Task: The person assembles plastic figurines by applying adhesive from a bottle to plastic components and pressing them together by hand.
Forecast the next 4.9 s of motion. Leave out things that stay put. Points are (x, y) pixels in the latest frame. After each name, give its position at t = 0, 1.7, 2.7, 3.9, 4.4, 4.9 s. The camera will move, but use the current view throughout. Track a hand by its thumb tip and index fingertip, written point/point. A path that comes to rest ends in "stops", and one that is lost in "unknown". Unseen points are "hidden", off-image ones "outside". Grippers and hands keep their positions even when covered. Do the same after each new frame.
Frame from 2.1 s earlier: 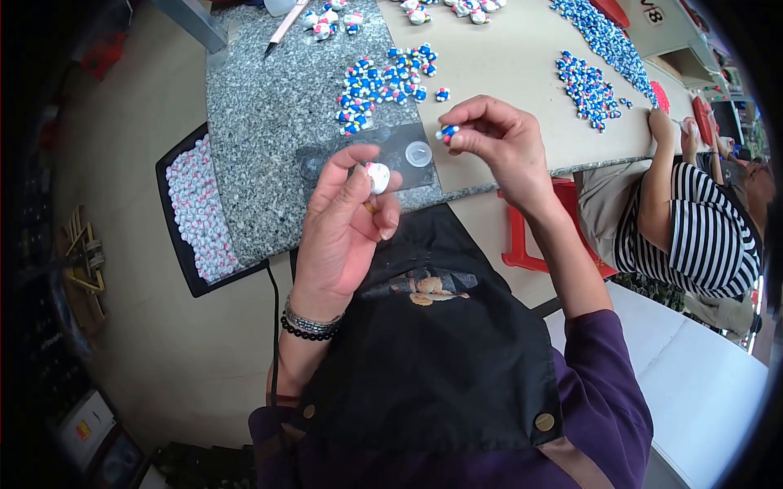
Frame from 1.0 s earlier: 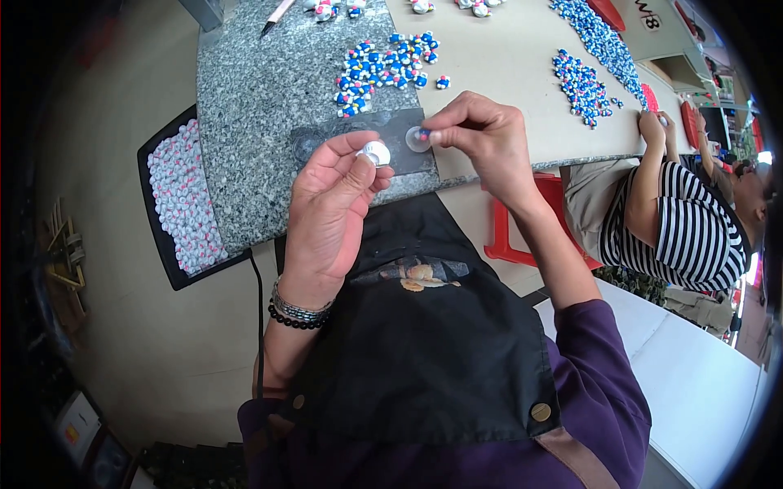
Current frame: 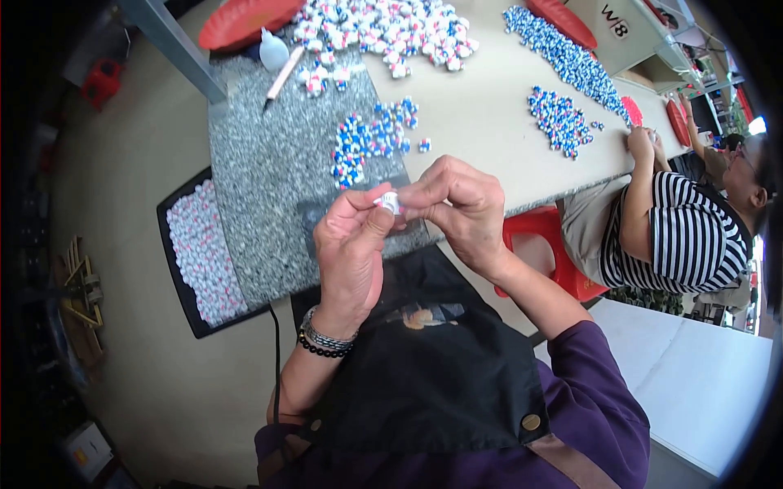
white and pink figurine head: (388, 203) hidden (428, 81) stops
translucent glue bottle: (273, 51) (288, 38) (451, 190) (420, 137) (266, 53) (263, 54)
left hand: (385, 207)/(385, 187) (251, 310)/(254, 311) (274, 328)/(277, 330) (260, 315)/(261, 317) (243, 284)/(221, 290) (239, 256)/(217, 262)
right hand: (405, 212)/(409, 200) (294, 48)/(304, 14) (460, 192)/(449, 173) (418, 159)/(406, 115) (274, 59)/(272, 44) (306, 46)/(300, 7)

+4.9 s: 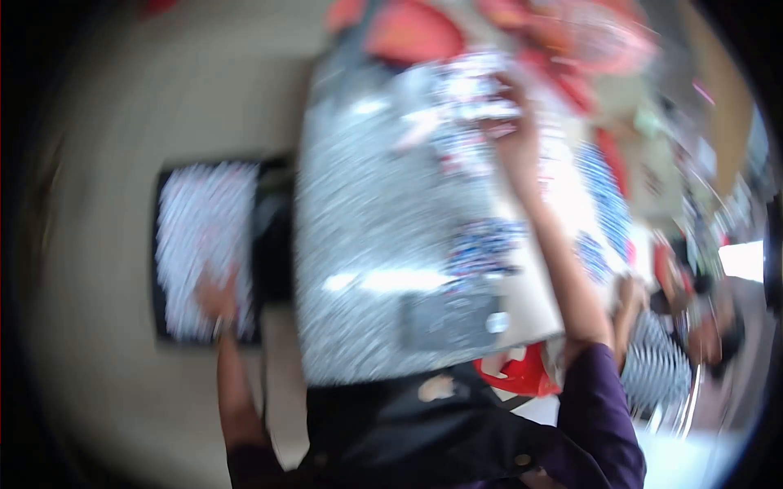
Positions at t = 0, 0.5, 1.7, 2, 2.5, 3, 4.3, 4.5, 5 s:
handful of white figurine heads: hidden hidden hidden hidden (268, 436) (309, 429) (441, 175) (464, 162) (448, 146)
bunch of assembled figurines: (457, 155) (457, 155) (457, 155) (457, 155) (457, 155) (457, 155) (457, 155) (468, 146) (490, 125)
left hand: (235, 270)/(206, 263) (246, 280)/(225, 268) (226, 277)/(218, 276) (204, 283)/(206, 279) (250, 417)/(261, 416) (296, 414)/(309, 406) (453, 186)/(440, 165) (467, 175)/(457, 159) (485, 140)/(473, 122)
right hand: (472, 121)/(493, 79) (572, 257)/(590, 232) (596, 310)/(600, 303) (582, 310)/(587, 303) (536, 308)/(530, 302) (484, 203)/(467, 190) (522, 212)/(508, 196) (517, 197)/(501, 180) (511, 159)/(498, 139)

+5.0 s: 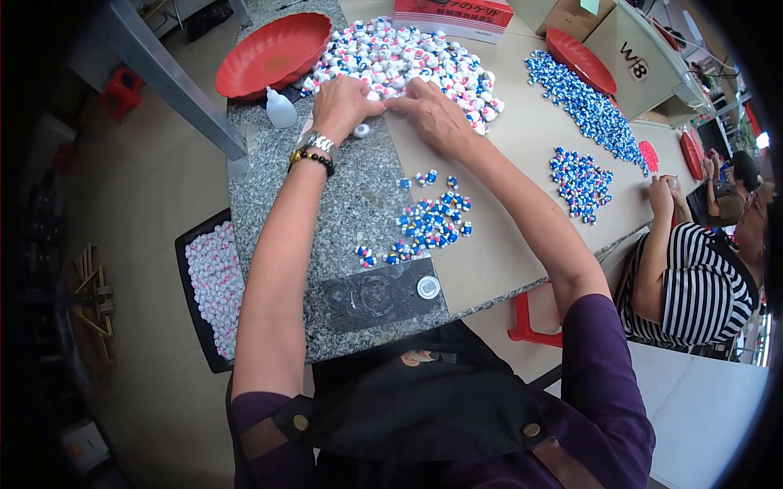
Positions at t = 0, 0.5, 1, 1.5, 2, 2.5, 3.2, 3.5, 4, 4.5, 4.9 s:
handful of white figurine heads: (336, 138) (315, 133) (302, 207) (315, 204) (301, 209) (288, 225) (293, 216) stops
bunch of blue figurine bodies: (584, 198) (584, 198) (584, 198) (584, 198) (584, 198) (559, 187) (543, 180) (508, 203) (487, 212) stops
white and pink figurine head: hidden hidden hidden hidden hidden hidden hidden hidden (253, 243) (243, 234) (228, 243)
bunch of assembled figurines: (376, 94) (352, 93) hidden hidden hidden hidden hidden hidden hidden hidden hidden
left hand: (381, 109)/(365, 99) (344, 100)/(330, 96) (304, 206)/(296, 189) (308, 212)/(304, 191) (292, 218)/(278, 181) (291, 252)/(261, 220) (285, 251)/(270, 237) (288, 249)/(276, 238) (258, 246)/(248, 236) (249, 233)/(243, 225) (236, 244)/(231, 238)
right hand: (414, 112)/(389, 102) (367, 125)/(370, 104) (330, 207)/(329, 182) (476, 193)/(482, 171) (560, 185)/(585, 173) (542, 207)/(579, 185) (527, 202)/(543, 178) (495, 219)/(506, 191) (497, 204)/(512, 169) (613, 187)/(622, 180) (588, 164)/(591, 154)

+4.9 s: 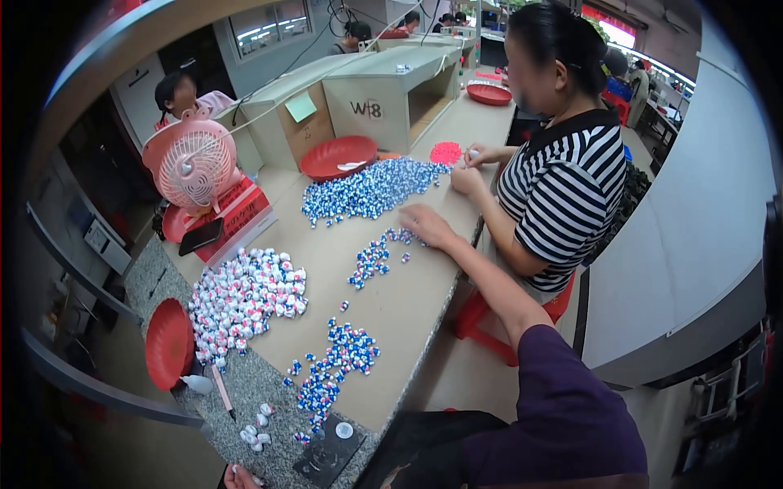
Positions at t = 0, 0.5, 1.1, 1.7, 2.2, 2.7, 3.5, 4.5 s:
bunch of blue figurine bodies: (380, 251) (351, 268) (311, 363) (288, 389) hidden hidden hidden hidden
white and pink figurine head: (235, 469) (236, 464) (241, 466) (254, 465) (253, 464) (261, 466) (324, 463) (286, 475)
small blue figurine body: hidden hidden hidden hidden hidden hidden (381, 341) (345, 356)
white and pink figurine head: hidden hidden hidden (274, 471) (275, 469) (285, 474) (342, 470) (308, 484)
left hand: (239, 468)/(236, 466) (236, 466)/(231, 460) (231, 471)/(235, 461) (248, 467)/(251, 454) (248, 466)/(252, 449) (254, 473)/(258, 450) (314, 462)/(319, 441) (273, 480)/(285, 458)
right hand: (405, 221)/(404, 209) (367, 261)/(351, 246) (341, 334)/(319, 322) (314, 375)/(289, 361) (282, 301)/(270, 262) (279, 282)/(264, 256) (381, 345)/(379, 341) (342, 364)/(331, 369)

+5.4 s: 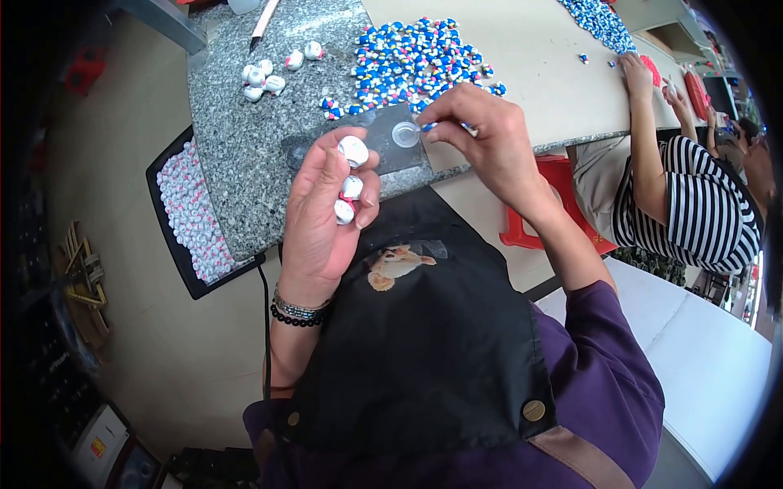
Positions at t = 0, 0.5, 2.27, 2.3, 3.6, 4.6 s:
white and pink figurine head: (352, 152) (353, 147) (423, 2) stops
small blue figurine body: (428, 127) hidden (434, 4) stops
white and pink figurine head: (351, 187) (342, 188) (313, 126) (322, 123) (326, 143) (372, 134)
small blue figurine body: hidden hidden hidden hidden (411, 133) (393, 129)
left hand: (330, 147)/(358, 132) (335, 149)/(350, 133) (293, 120)/(331, 102) (294, 120)/(338, 102) (300, 134)/(336, 123) (363, 138)/(371, 124)
right hand: (435, 129)/(434, 116) (426, 136)/(423, 128) (485, 88)/(494, 80) (487, 117)/(496, 106) (416, 137)/(420, 122) (397, 127)/(405, 129)

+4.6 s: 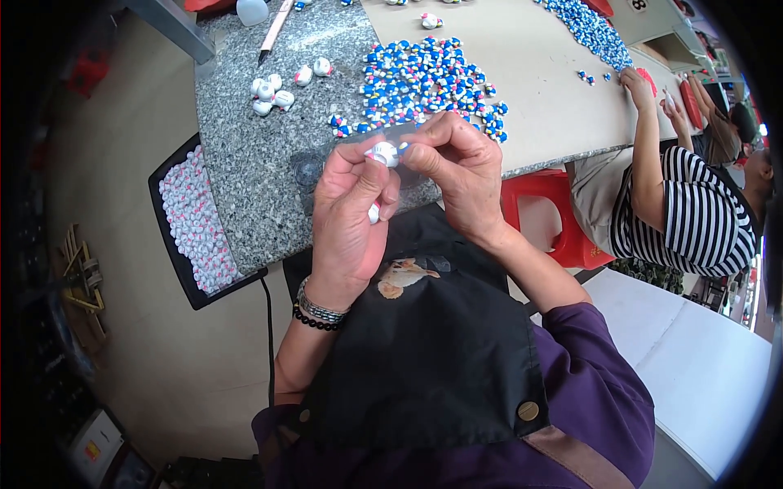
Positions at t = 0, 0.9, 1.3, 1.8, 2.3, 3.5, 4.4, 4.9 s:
white and pink figurine head: (383, 154) (471, 34) (460, 35) stops
handful of white figurine heads: hidden (276, 87) (263, 115) (227, 127) (244, 155) (334, 193) (316, 205) (337, 192)
small blue figurine body: hidden hidden hidden hidden hidden (450, 120) (435, 129) (427, 134)
left hand: (373, 157)/(381, 144) (301, 100)/(264, 58) (272, 117)/(260, 98) (228, 103)/(228, 94) (231, 127)/(248, 95) (307, 145)/(351, 127) (294, 162)/(319, 122) (322, 149)/(350, 130)
right hand: (406, 148)/(414, 149) (481, 26)/(483, 34) (474, 92)/(491, 85) (470, 146)/(473, 133) (469, 144)/(478, 136) (459, 107)/(442, 108) (431, 157)/(420, 149) (430, 141)/(428, 131)

